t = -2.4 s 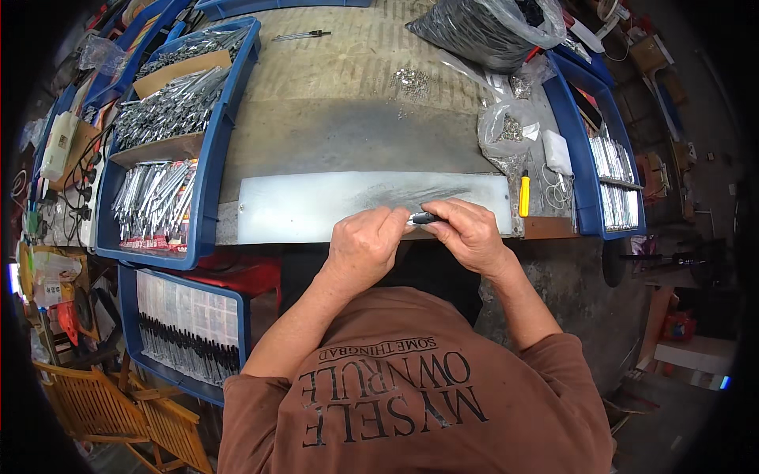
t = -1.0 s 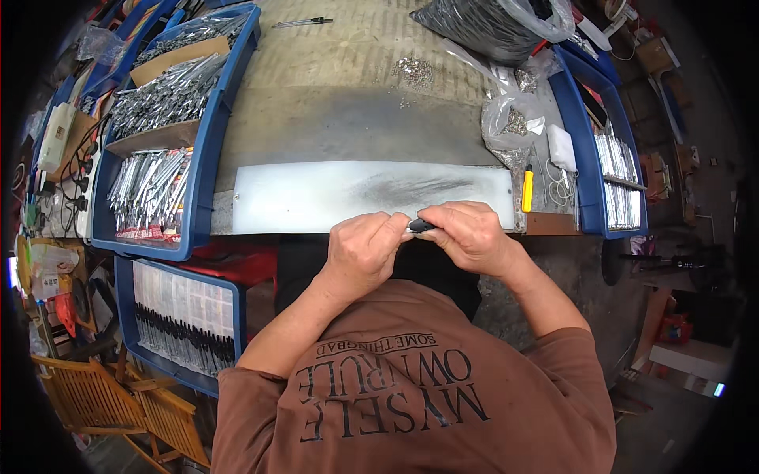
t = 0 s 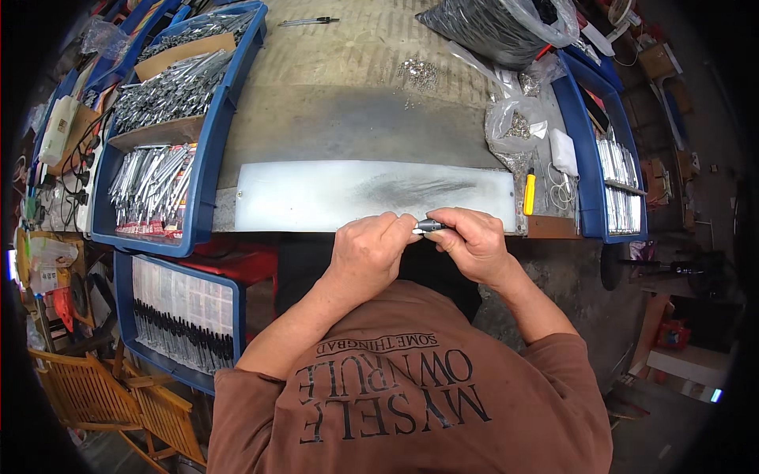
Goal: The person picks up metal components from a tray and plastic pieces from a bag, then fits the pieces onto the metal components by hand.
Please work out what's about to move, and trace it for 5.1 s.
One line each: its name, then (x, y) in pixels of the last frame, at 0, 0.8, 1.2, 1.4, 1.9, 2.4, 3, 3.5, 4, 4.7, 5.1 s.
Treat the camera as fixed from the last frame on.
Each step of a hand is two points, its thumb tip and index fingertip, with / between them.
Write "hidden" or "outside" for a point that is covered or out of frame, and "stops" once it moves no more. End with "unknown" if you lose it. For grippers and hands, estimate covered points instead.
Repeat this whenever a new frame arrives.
metal drawing compass with black plastic head: (416, 228) (423, 243) (419, 247) (418, 247) (415, 246) (421, 251) (419, 251) (417, 242) (421, 256) stops
left hand: (408, 233)/(406, 226) (415, 247)/(414, 233) (410, 252)/(409, 238) (409, 251)/(408, 237) (406, 250)/(408, 240) (408, 255)/(414, 241) (412, 254)/(410, 243) (408, 245)/(406, 233) (408, 255)/(413, 243) stops
right hand: (432, 236)/(435, 218) (437, 250)/(438, 234) (433, 252)/(433, 234) (431, 251)/(434, 234) (429, 253)/(430, 237) (433, 258)/(435, 242) (429, 257)/(433, 240) (432, 249)/(434, 229) (431, 266)/(434, 246) (429, 264)/(434, 252) (432, 268)/(434, 253)

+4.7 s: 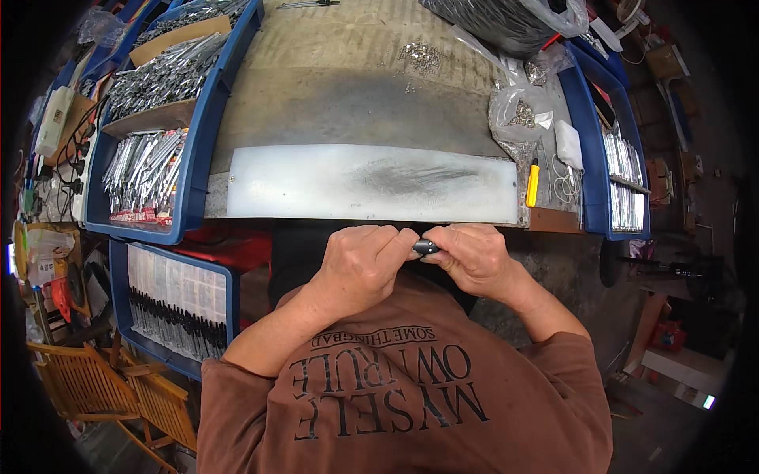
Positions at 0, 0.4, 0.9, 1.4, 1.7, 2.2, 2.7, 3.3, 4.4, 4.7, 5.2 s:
metal drawing compass with black plastic head: (416, 246) (419, 248) (421, 238) (423, 241) (423, 233) (418, 227) (416, 217) (414, 215) (414, 218) (415, 218) (413, 211)
left hand: (405, 245)/(410, 234) (408, 246)/(412, 235) (409, 241)/(411, 225) (406, 245)/(411, 233) (407, 238)/(410, 225) (401, 232)/(403, 218) (404, 222)/(404, 209) (403, 222)/(401, 206) (405, 224)/(405, 208) (409, 223)/(405, 209) (403, 216)/(404, 200)
right hand: (427, 254)/(432, 241) (429, 258)/(432, 243) (431, 247)/(431, 227) (433, 252)/(433, 230) (432, 243)/(438, 222) (428, 237)/(431, 214) (426, 226)/(428, 202) (425, 223)/(428, 201) (433, 225)/(434, 207) (433, 227)/(432, 206) (432, 218)/(433, 199)

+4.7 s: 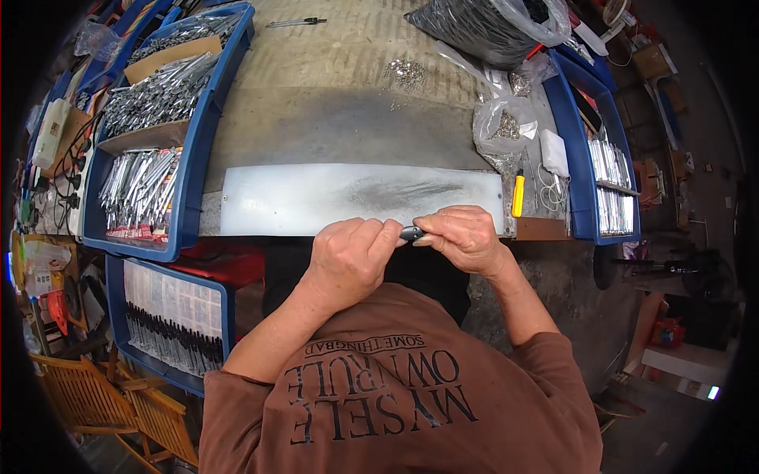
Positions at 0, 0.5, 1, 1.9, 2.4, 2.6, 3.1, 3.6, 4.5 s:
metal drawing compass with black plastic head: (402, 233) (400, 226) (389, 199) (380, 189) stops
left hand: (396, 239)/(392, 225) (390, 232)/(390, 217) (380, 203)/(379, 197) (379, 195)/(373, 188) (376, 195)/(370, 185) (376, 195)/(372, 184) (375, 194)/(373, 183) (378, 193)/(371, 186) (377, 193)/(370, 190)
right hand: (420, 241)/(418, 222) (419, 233)/(419, 214) (440, 183)/(434, 164) (491, 131)/(489, 124) (498, 131)/(500, 132) (500, 127)/(503, 130) (503, 130)/(505, 130) (505, 131)/(507, 131) (477, 167)/(477, 167)

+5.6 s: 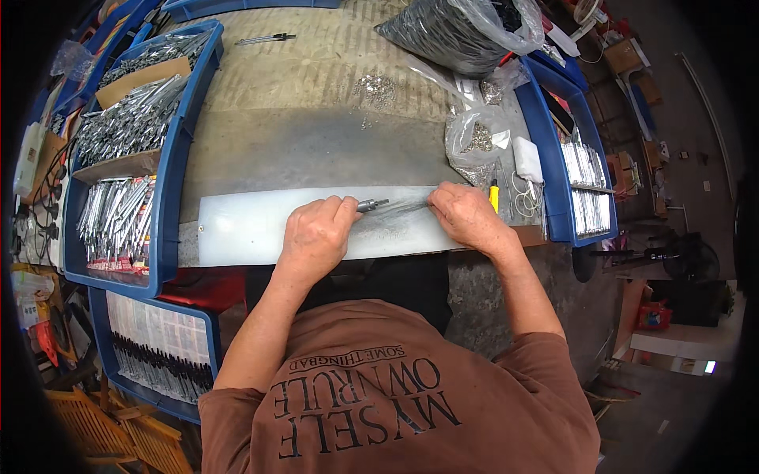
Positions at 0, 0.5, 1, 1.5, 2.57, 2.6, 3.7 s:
right hand: (437, 206)/(440, 203) (394, 204)/(401, 199) (381, 201)/(388, 198) unknown

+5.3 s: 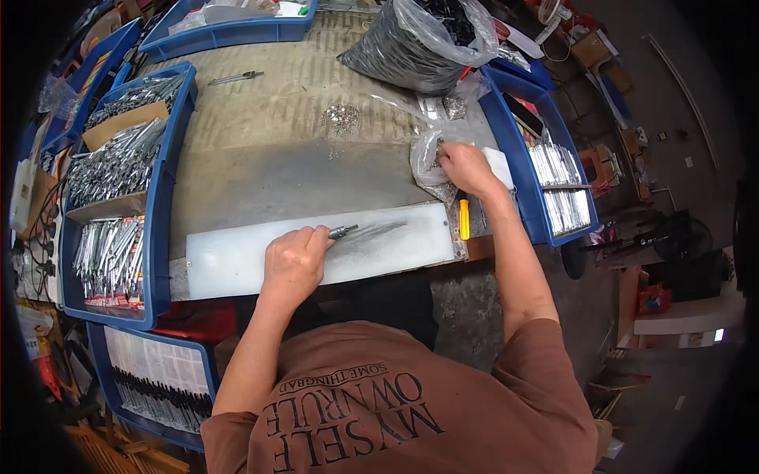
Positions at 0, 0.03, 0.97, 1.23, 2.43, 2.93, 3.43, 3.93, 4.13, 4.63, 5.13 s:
right hand: (444, 158)/(445, 157) (445, 157)/(445, 156) (407, 226)/(411, 222) (409, 223)/(410, 220) (417, 230)/(416, 228) (389, 232)/(393, 227) (355, 233)/(360, 229) (355, 233)/(361, 230) (355, 232)/(363, 228) (354, 229)/(361, 228) (357, 225)/(366, 214)

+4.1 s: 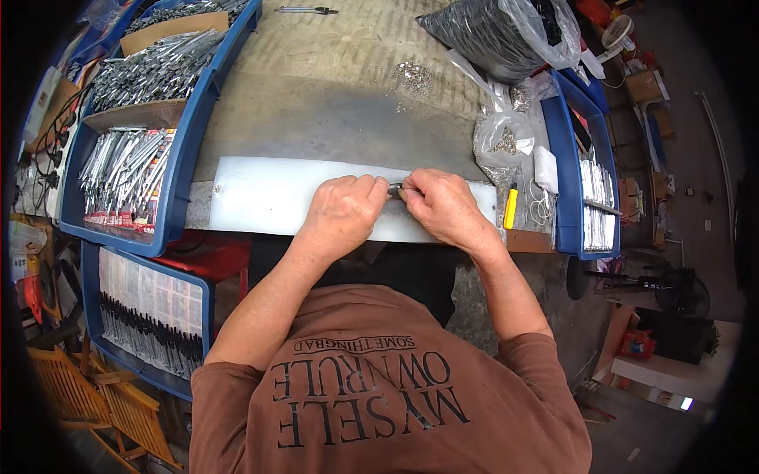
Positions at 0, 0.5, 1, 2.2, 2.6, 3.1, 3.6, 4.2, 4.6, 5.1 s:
metal drawing compass with black plastic head: (388, 190) (389, 190) (388, 187) (325, 61) (308, 35) (310, 26) (311, 22) (309, 15) stops
left hand: (381, 197)/(377, 187) (382, 198)/(379, 186) (382, 195)/(378, 188) (321, 70)/(322, 61) (308, 39)/(310, 38) (308, 30)/(308, 28) (307, 27)/(306, 27) (343, 35)/(347, 22) (278, 126)/(277, 84) (162, 165)/(165, 159)
right hand: (408, 191)/(415, 190) (409, 188)/(413, 190) (411, 185)/(421, 177) (476, 183)/(473, 175) (470, 186)/(467, 179) (468, 191)/(467, 185) (470, 189)/(469, 183) (473, 188)/(470, 182) (474, 176)/(470, 172) (474, 175)/(470, 170)

